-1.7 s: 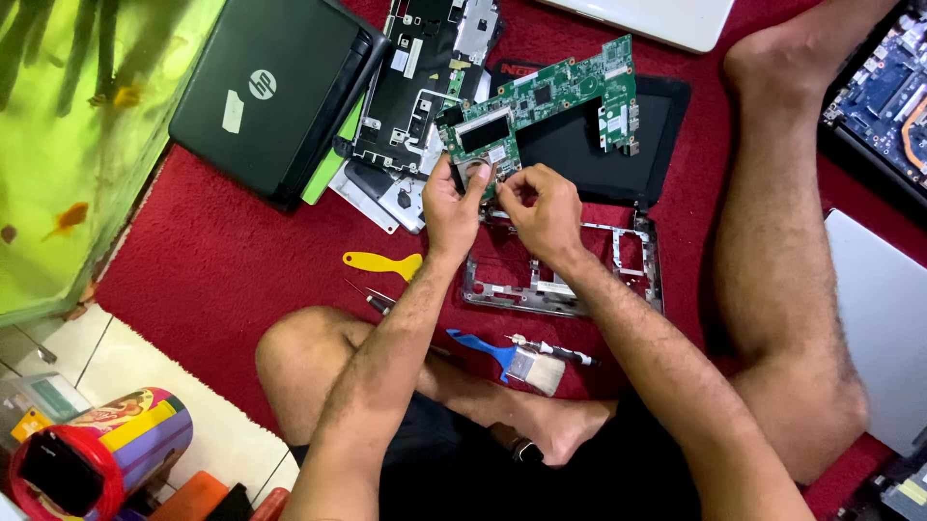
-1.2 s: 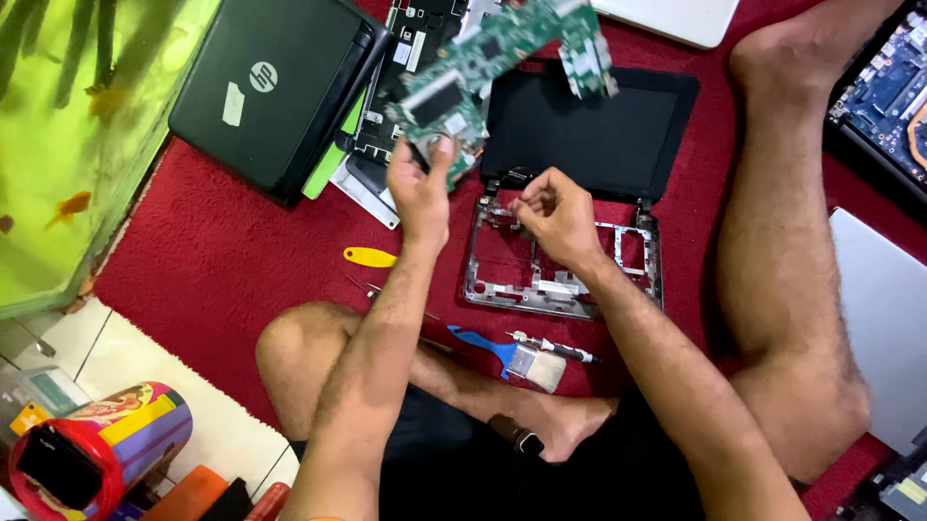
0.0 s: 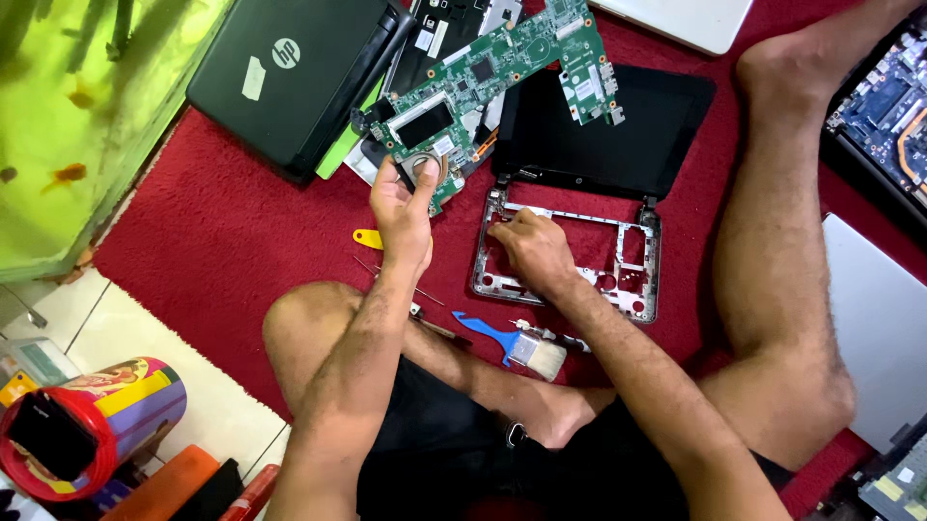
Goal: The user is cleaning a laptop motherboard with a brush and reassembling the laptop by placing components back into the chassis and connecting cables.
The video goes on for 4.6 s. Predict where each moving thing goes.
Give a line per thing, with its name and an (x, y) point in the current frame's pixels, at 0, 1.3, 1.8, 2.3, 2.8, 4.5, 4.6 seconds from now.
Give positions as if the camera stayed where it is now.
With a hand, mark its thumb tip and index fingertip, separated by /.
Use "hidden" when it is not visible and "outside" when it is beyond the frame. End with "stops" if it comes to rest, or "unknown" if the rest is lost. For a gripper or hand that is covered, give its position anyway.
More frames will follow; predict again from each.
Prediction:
green laptop motherboard: (488, 69) (561, 97) (549, 110) (586, 246) (505, 265) (485, 290) (517, 313)
blue-handled paintbrush: (516, 344) (516, 344) (516, 344) (508, 347) (602, 428) (585, 390) (792, 355)
left hand: (431, 159)/(420, 152) (487, 171)/(478, 165) (496, 198)/(486, 187) (475, 322)/(522, 273) (397, 329)/(480, 288) (355, 330)/(488, 315) (353, 341)/(490, 341)
right hand: (494, 230)/(494, 238) (557, 224)/(559, 215) (545, 337)/(543, 339) (524, 365)/(512, 326) (568, 417)/(571, 383) (614, 258)/(597, 309) (701, 271)/(719, 249)

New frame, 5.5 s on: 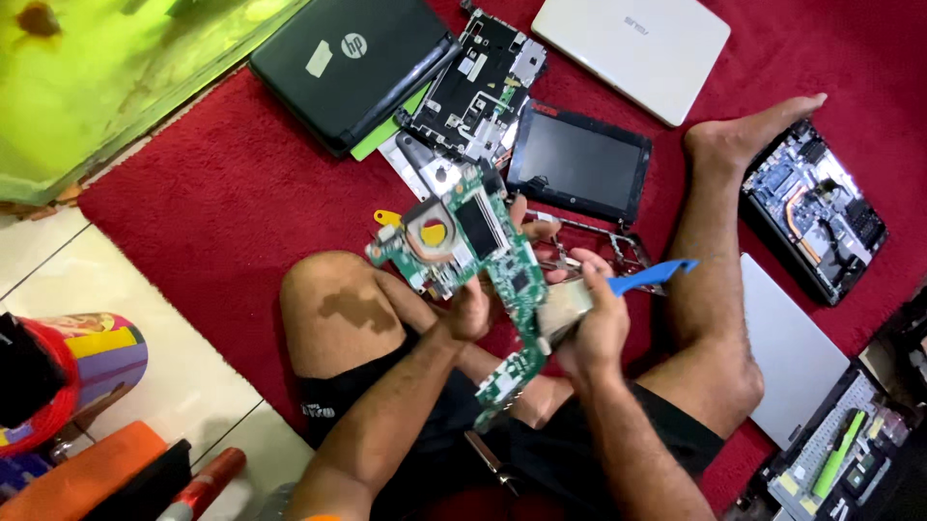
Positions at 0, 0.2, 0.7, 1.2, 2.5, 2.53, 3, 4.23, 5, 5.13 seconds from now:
green laptop motherboard: (514, 275) (494, 266) (507, 258) (585, 206) (547, 292) (549, 294) (539, 252) (504, 164) (569, 229) (559, 227)
blue-handled paintbrush: (608, 289) (591, 303) (578, 263) (547, 338) (658, 292) (662, 301) (563, 349) (584, 302) (791, 269) (890, 211)
left hand: (454, 259)/(512, 205) (448, 249)/(532, 228) (465, 213)/(536, 230) (569, 146)/(621, 191) (561, 247)/(604, 291) (554, 235)/(604, 286) (548, 192)/(624, 237) (492, 169)/(515, 170) (569, 226)/(593, 184) (566, 230)/(592, 189)
right hand: (588, 264)/(578, 250) (578, 280)/(571, 264) (552, 269)/(554, 232) (533, 305)/(505, 282) (627, 294)/(598, 263) (630, 302)/(602, 268) (559, 314)/(532, 295) (560, 302)/(572, 277) (858, 260)/(812, 221) (867, 219)/(849, 194)

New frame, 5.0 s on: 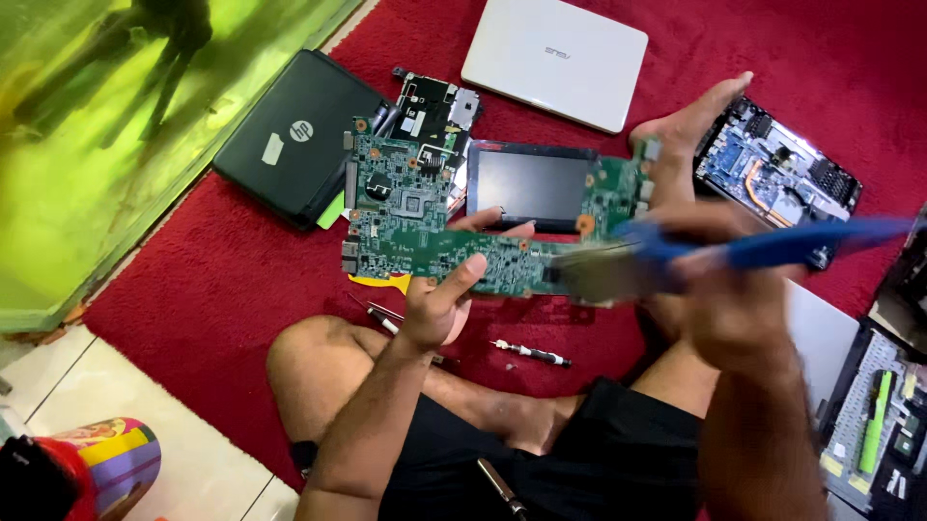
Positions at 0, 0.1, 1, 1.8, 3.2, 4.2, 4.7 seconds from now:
green laptop motherboard: (485, 260) (476, 260) (393, 209) (472, 227) (553, 262) (518, 295) (529, 300)
blue-handled paintbrush: (688, 258) (758, 188) (520, 324) (468, 316) (470, 338) stops
left hand: (482, 259)/(499, 215) (481, 262)/(499, 220) (400, 206)/(389, 173) (475, 222)/(467, 188) (471, 243)/(462, 220) (455, 282)/(448, 270) (479, 293)/(467, 264)
right hand: (727, 240)/(693, 210) (730, 201)/(722, 179) (529, 337)/(525, 322) (472, 322)/(445, 302) (630, 259)/(634, 229) (585, 287)/(591, 263) (592, 291)/(598, 268)

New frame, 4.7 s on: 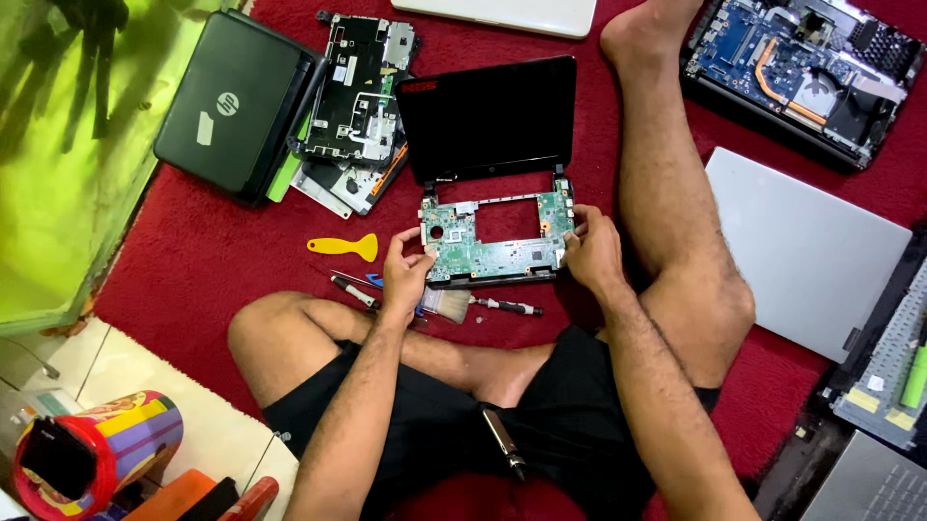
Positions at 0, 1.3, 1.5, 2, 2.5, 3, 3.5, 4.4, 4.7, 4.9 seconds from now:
left hand: (436, 254)/(422, 226) (436, 256)/(424, 232) (434, 259)/(425, 235) (429, 257)/(430, 243) (425, 256)/(427, 235) (420, 261)/(419, 235) (420, 259)/(419, 235) (426, 256)/(420, 229) (496, 281)/(484, 229) (499, 284)/(486, 239)
right hand: (568, 236)/(575, 209) (571, 234)/(575, 209) (571, 234)/(575, 209) (573, 237)/(577, 211) (531, 253)/(522, 225) (496, 281)/(490, 244) (493, 281)/(489, 247) (489, 262)/(481, 249) (498, 257)/(489, 247) (559, 227)/(563, 202)

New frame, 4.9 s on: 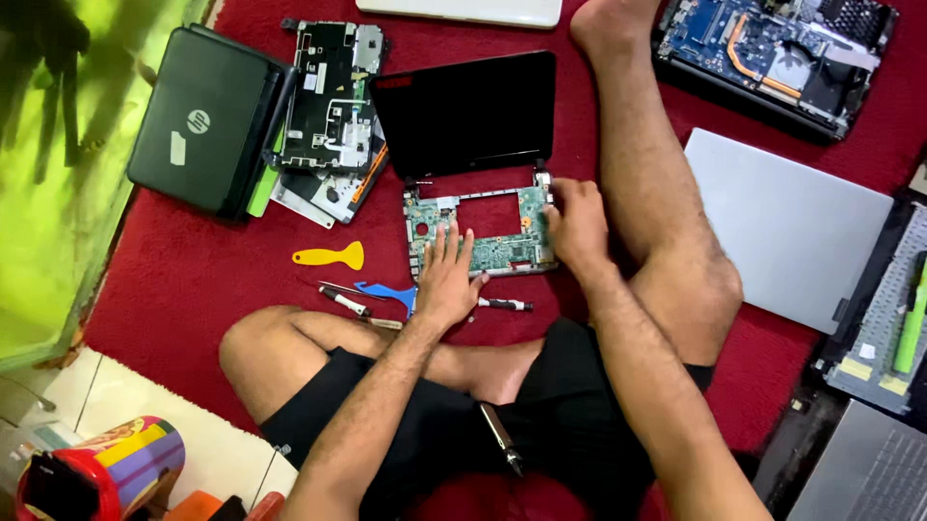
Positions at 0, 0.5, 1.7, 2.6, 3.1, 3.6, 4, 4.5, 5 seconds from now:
left hand: (487, 277)/(470, 233) (483, 275)/(476, 228) (408, 207)/(407, 197) (414, 204)/(410, 196) (417, 205)/(413, 197) (420, 206)/(416, 199) (425, 206)/(421, 201) (430, 231)/(403, 193) (471, 234)/(460, 200)
right hand: (543, 214)/(545, 189) (552, 208)/(553, 185) (421, 208)/(417, 204) (427, 208)/(421, 203) (425, 208)/(421, 207) (435, 204)/(432, 197) (467, 202)/(465, 184) (547, 235)/(560, 193) (544, 226)/(558, 186)

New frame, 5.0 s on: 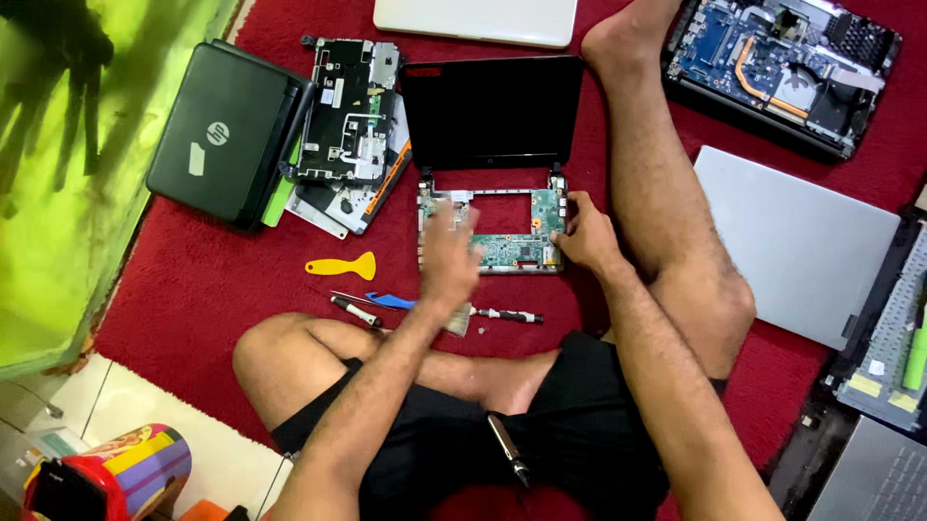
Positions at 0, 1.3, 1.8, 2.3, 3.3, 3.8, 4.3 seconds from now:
black and silver precision screwdriver: (510, 314) (502, 258) (502, 252) (499, 253) (474, 252) (462, 245) (457, 242)
left hand: (482, 245)/(472, 211) (378, 208)/(380, 205) (357, 209)/(356, 205) (374, 221)/(378, 227) (437, 248)/(439, 246) (421, 242)/(426, 244) (423, 245)/(434, 246)
right hand: (553, 238)/(566, 198) (497, 276)/(495, 250) (497, 275)/(497, 247) (493, 272)/(493, 246) (478, 252)/(474, 244) (458, 249)/(457, 240) (456, 241)/(460, 231)

